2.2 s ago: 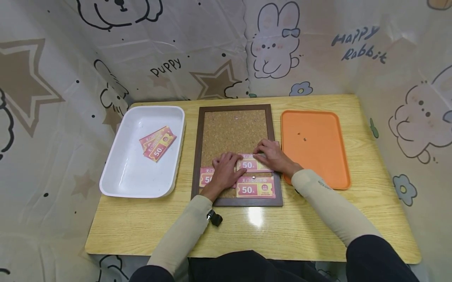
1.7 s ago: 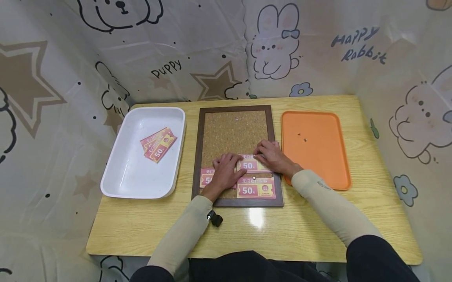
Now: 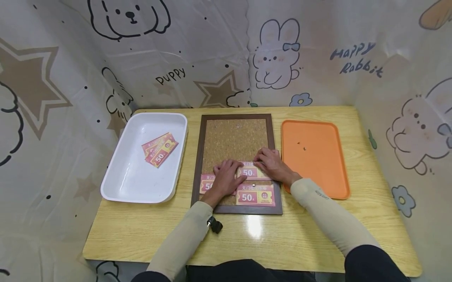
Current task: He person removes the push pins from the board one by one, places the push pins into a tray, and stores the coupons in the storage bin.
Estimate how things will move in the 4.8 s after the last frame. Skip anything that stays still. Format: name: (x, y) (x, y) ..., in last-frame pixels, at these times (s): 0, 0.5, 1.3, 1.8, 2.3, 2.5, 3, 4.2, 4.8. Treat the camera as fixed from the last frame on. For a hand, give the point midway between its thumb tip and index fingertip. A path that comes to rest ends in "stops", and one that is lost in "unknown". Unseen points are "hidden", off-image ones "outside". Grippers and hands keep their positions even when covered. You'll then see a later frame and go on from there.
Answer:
pink and yellow coupon: (254, 171) (254, 171) (254, 171) (254, 170) (254, 169) (254, 168) (255, 168) (250, 163) (243, 158)
left hand: (244, 169) (244, 169) (244, 169) (244, 168) (242, 166) (242, 165) (242, 164) (238, 159) (233, 155)
right hand: (253, 163) (253, 162) (253, 162) (253, 162) (255, 159) (256, 158) (257, 156) (265, 147) (271, 142)

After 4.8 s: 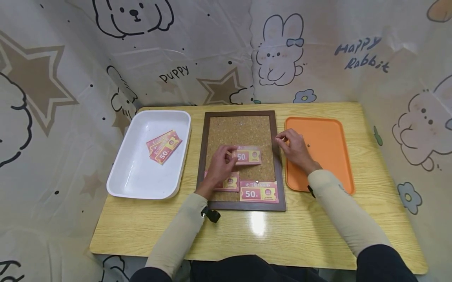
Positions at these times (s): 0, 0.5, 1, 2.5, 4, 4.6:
pink and yellow coupon: (246, 155) (242, 151) (235, 144) (210, 133) (190, 131) (182, 132)
left hand: (236, 152) (231, 149) (222, 143) (195, 136) (177, 139) (169, 141)
right hand: (275, 140) (279, 138) (284, 137) (289, 139) (293, 141) (294, 143)

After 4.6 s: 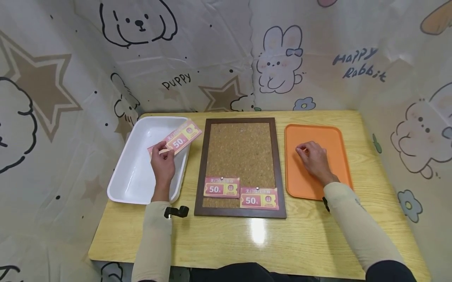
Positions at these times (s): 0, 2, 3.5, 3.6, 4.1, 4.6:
pink and yellow coupon: (183, 138) (166, 148) (169, 155) (169, 156) (171, 157) (173, 157)
left hand: (171, 146) (156, 156) (159, 162) (159, 163) (158, 163) (155, 157)

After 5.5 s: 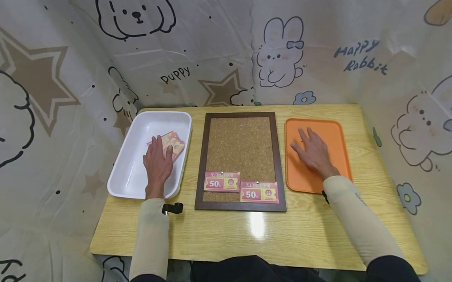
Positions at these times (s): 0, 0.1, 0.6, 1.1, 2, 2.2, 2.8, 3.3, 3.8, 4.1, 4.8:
left hand: (166, 141) (169, 141) (180, 142) (187, 145) (200, 151) (201, 153) (205, 156) (210, 160) (213, 163) (213, 165) (211, 168)

